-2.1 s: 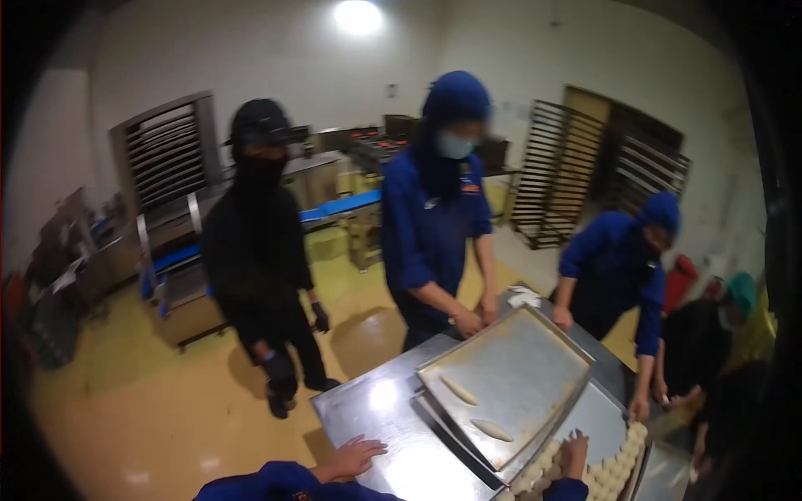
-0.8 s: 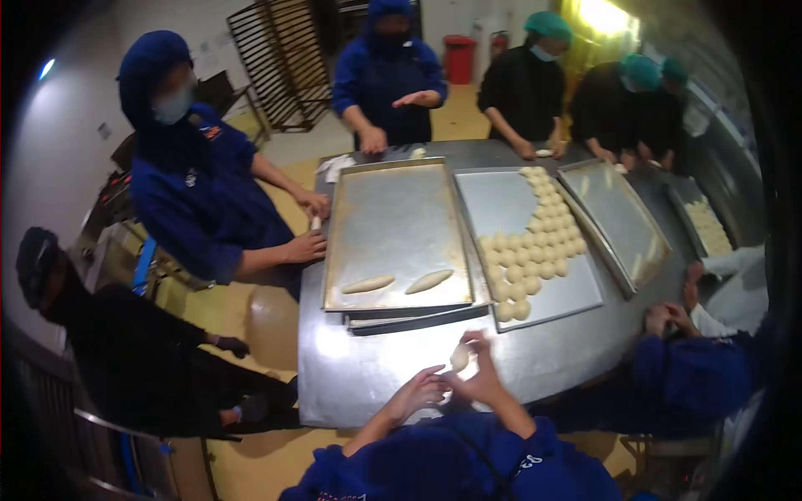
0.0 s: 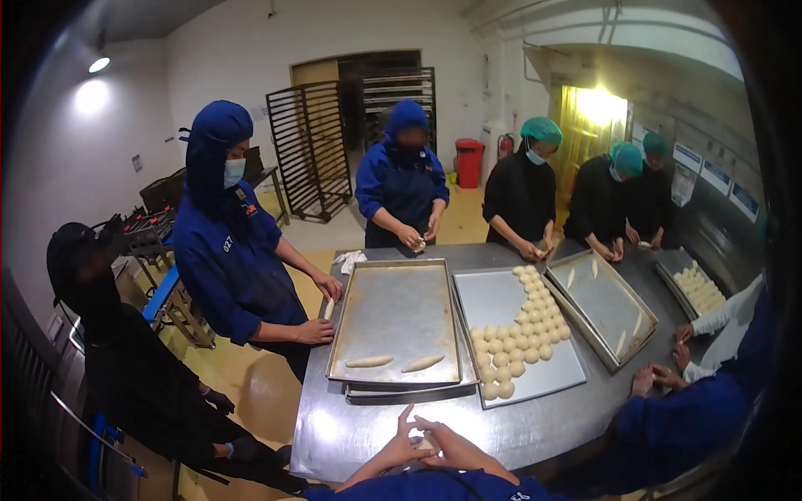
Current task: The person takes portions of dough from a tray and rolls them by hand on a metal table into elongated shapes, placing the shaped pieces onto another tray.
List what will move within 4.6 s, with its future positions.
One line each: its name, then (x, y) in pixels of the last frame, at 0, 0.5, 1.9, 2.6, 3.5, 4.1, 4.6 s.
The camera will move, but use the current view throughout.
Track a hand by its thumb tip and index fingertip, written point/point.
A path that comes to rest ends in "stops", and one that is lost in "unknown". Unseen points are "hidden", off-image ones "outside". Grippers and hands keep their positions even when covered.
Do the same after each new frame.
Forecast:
piece of pale dough: (425, 445) (431, 459) (433, 438) (431, 438) (451, 433) (480, 443) (469, 447)
left hand: (435, 453)/(411, 408) (429, 461)/(437, 455) (426, 437)/(435, 430) (425, 432)/(431, 428) (439, 427)/(448, 425) (470, 434)/(479, 434) (466, 451)/(478, 445)
right hand: (421, 461)/(417, 421) (428, 468)/(419, 436) (440, 437)/(440, 427) (437, 435)/(440, 429) (460, 427)/(463, 411) (487, 441)/(494, 421) (472, 446)/(473, 437)

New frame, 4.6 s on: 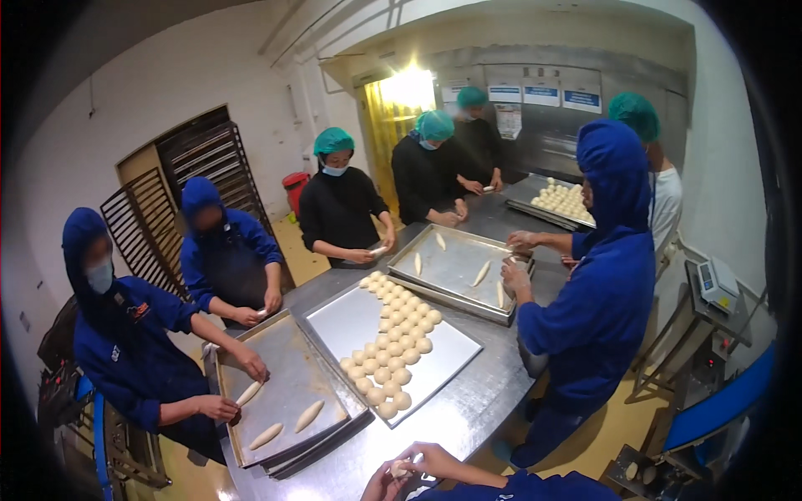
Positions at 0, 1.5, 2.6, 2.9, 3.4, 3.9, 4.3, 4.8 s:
piece of pale dough: (400, 468) (361, 469) (357, 464) (366, 474) (364, 472) (365, 471) (368, 476) (367, 479)
left hand: (397, 474)/(407, 462) (361, 476)/(359, 467) (351, 471)/(345, 463) (351, 486)/(352, 479) (339, 492)/(340, 481) (370, 491)/(364, 474) outside/(368, 481) outside/(369, 487)
right hand: (402, 466)/(400, 457) (368, 472)/(368, 464) (371, 463)/(364, 452) (384, 473)/(379, 468) (399, 466)/(386, 458) (383, 484)/(369, 475) (398, 490)/(379, 480) (395, 496)/(377, 486)

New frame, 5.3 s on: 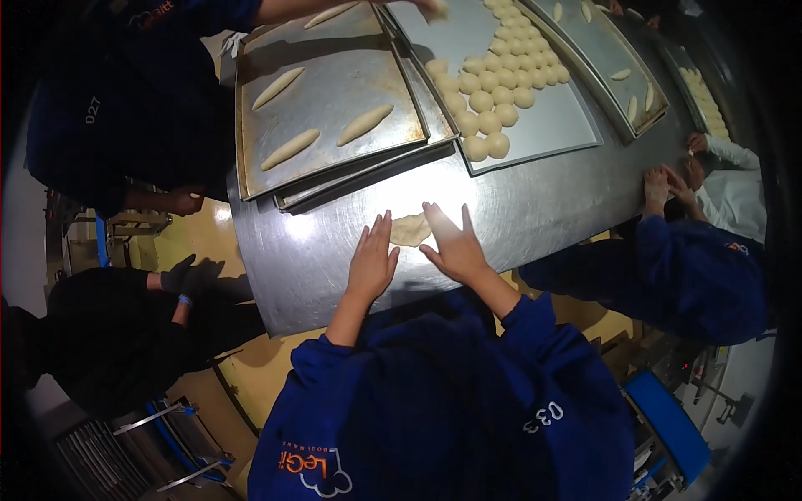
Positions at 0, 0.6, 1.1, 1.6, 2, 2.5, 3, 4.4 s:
piece of pale dough: (410, 229) (405, 231) (411, 262) (408, 248) (410, 241) (417, 263) (420, 259) (422, 253)
left hand: (394, 248)/(385, 214) (388, 218)/(377, 189) (407, 274)/(402, 237) (400, 258)/(393, 219) (399, 259)/(399, 228) (414, 269)/(400, 225) (415, 268)/(409, 238) (403, 270)/(400, 253)
right hand: (424, 245)/(428, 205) (414, 211)/(406, 184) (418, 266)/(407, 233) (416, 255)/(403, 213) (431, 252)/(421, 214) (425, 267)/(421, 211) (442, 265)/(446, 221) (445, 273)/(447, 237)

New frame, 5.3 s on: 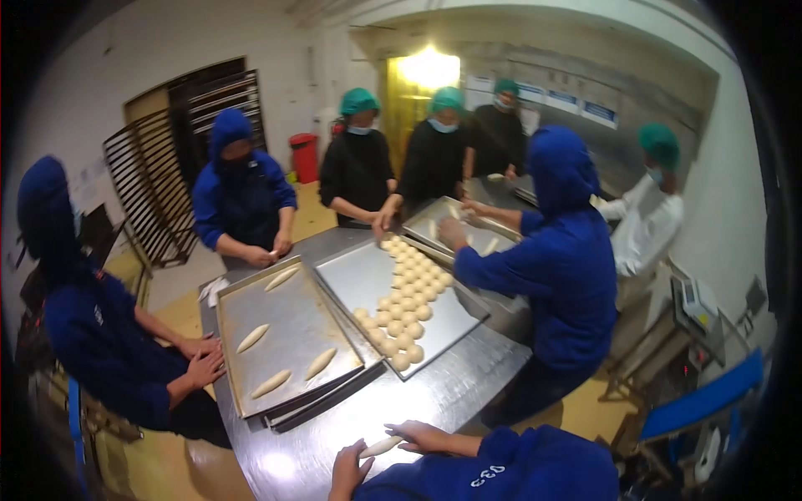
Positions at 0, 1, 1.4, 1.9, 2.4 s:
left hand: (374, 460)/(365, 445) (358, 453)/(356, 448) (353, 466)/(355, 451) (378, 443)/(357, 417) (385, 458)/(364, 433)
right hand: (401, 448)/(385, 426) (405, 430)/(402, 424) (421, 442)/(407, 423) (384, 440)/(374, 406) (394, 453)/(377, 421)

